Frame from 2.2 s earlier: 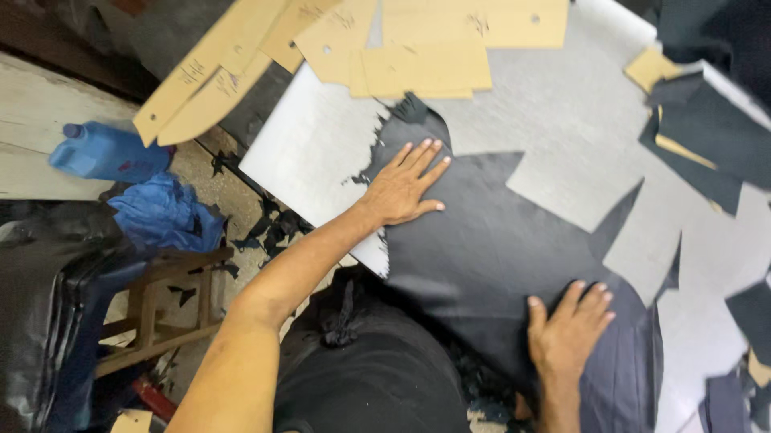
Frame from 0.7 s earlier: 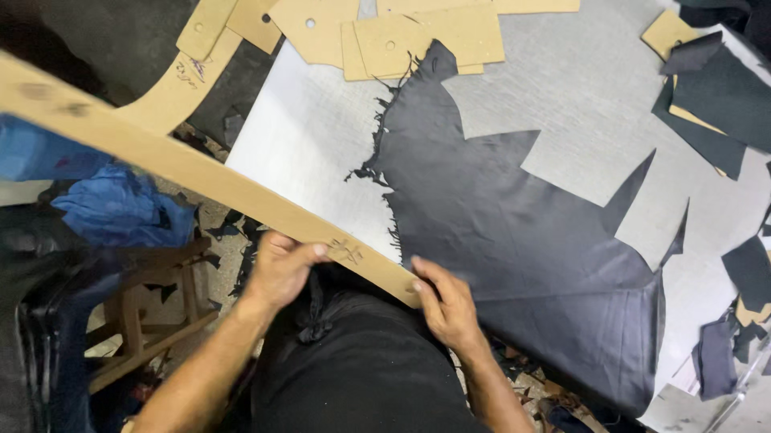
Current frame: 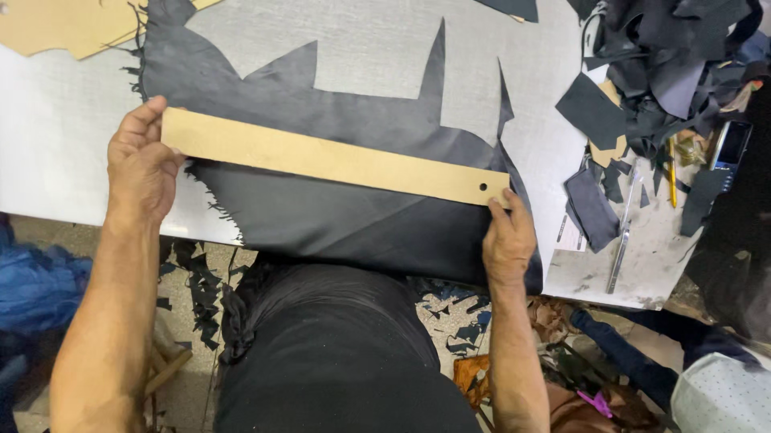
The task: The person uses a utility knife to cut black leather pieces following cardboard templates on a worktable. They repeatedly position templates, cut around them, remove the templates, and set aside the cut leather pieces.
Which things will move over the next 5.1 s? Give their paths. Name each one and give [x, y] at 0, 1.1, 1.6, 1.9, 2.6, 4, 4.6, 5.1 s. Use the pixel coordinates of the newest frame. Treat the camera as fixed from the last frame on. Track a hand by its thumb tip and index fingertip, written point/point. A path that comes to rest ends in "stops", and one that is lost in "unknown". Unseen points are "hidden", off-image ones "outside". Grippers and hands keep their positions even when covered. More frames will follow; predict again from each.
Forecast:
long straight cardboard strip template: [335, 160] [345, 134] [316, 132] [311, 135] [345, 133] [351, 139] stops
left hand: [172, 146]/[161, 99] [260, 136]/[218, 100] [190, 121]/[183, 109] [172, 137]/[165, 118] [158, 120]/[164, 102] [257, 133]/[214, 99] [265, 125]/[214, 94] [263, 123]/[216, 90]
right hand: [500, 209]/[495, 198] [497, 204]/[499, 193] [468, 191]/[476, 185] [465, 189]/[474, 181] [482, 196]/[494, 182] [486, 202]/[491, 195] stops

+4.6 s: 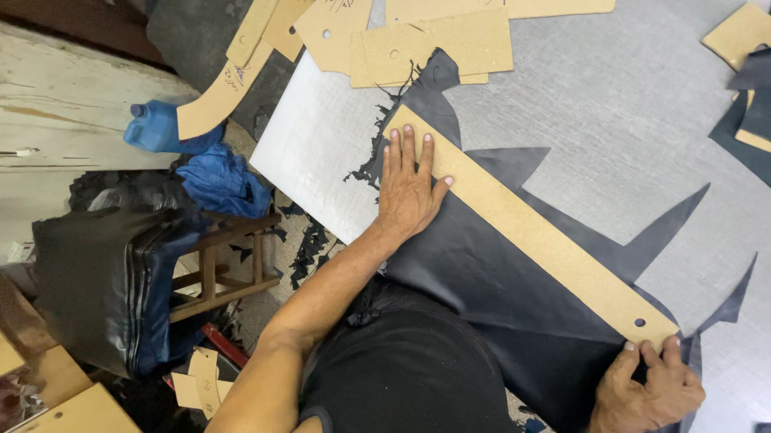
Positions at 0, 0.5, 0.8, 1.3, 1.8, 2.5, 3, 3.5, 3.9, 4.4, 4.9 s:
long straight cardboard strip template: [528, 231] [526, 228] [525, 227] [515, 221] [506, 226] [494, 213] [495, 213] [507, 225] [515, 242] [523, 238] [520, 228]
left hand: [451, 178]/[425, 135] [450, 176]/[429, 132] [450, 173]/[426, 131] [448, 182]/[421, 133] [448, 184]/[415, 132] [447, 184]/[407, 126] [448, 184]/[411, 126] [452, 189]/[414, 133] [452, 205]/[416, 153] [460, 196]/[427, 141] [465, 194]/[425, 135]
right hand: [634, 360]/[646, 355] [631, 359]/[643, 350] [630, 355]/[641, 351] [623, 350]/[633, 348] [610, 355]/[627, 345] [609, 345]/[628, 333] [610, 345]/[632, 337] [610, 342]/[635, 345] [614, 356]/[637, 358] [622, 353]/[639, 359] [621, 341]/[644, 344]

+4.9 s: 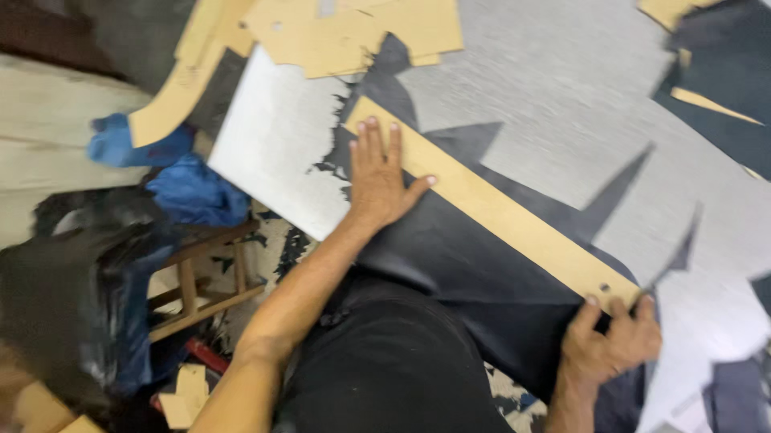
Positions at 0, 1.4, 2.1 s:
long straight cardboard strip template: [488, 206] [478, 191] [479, 192]
slim metal utility knife: hidden outside [550, 138]
left hand: [433, 177]/[388, 123] [428, 171]/[377, 111] [455, 183]/[422, 134]
right hand: [592, 303]/[613, 303] outside [595, 175]/[603, 152]

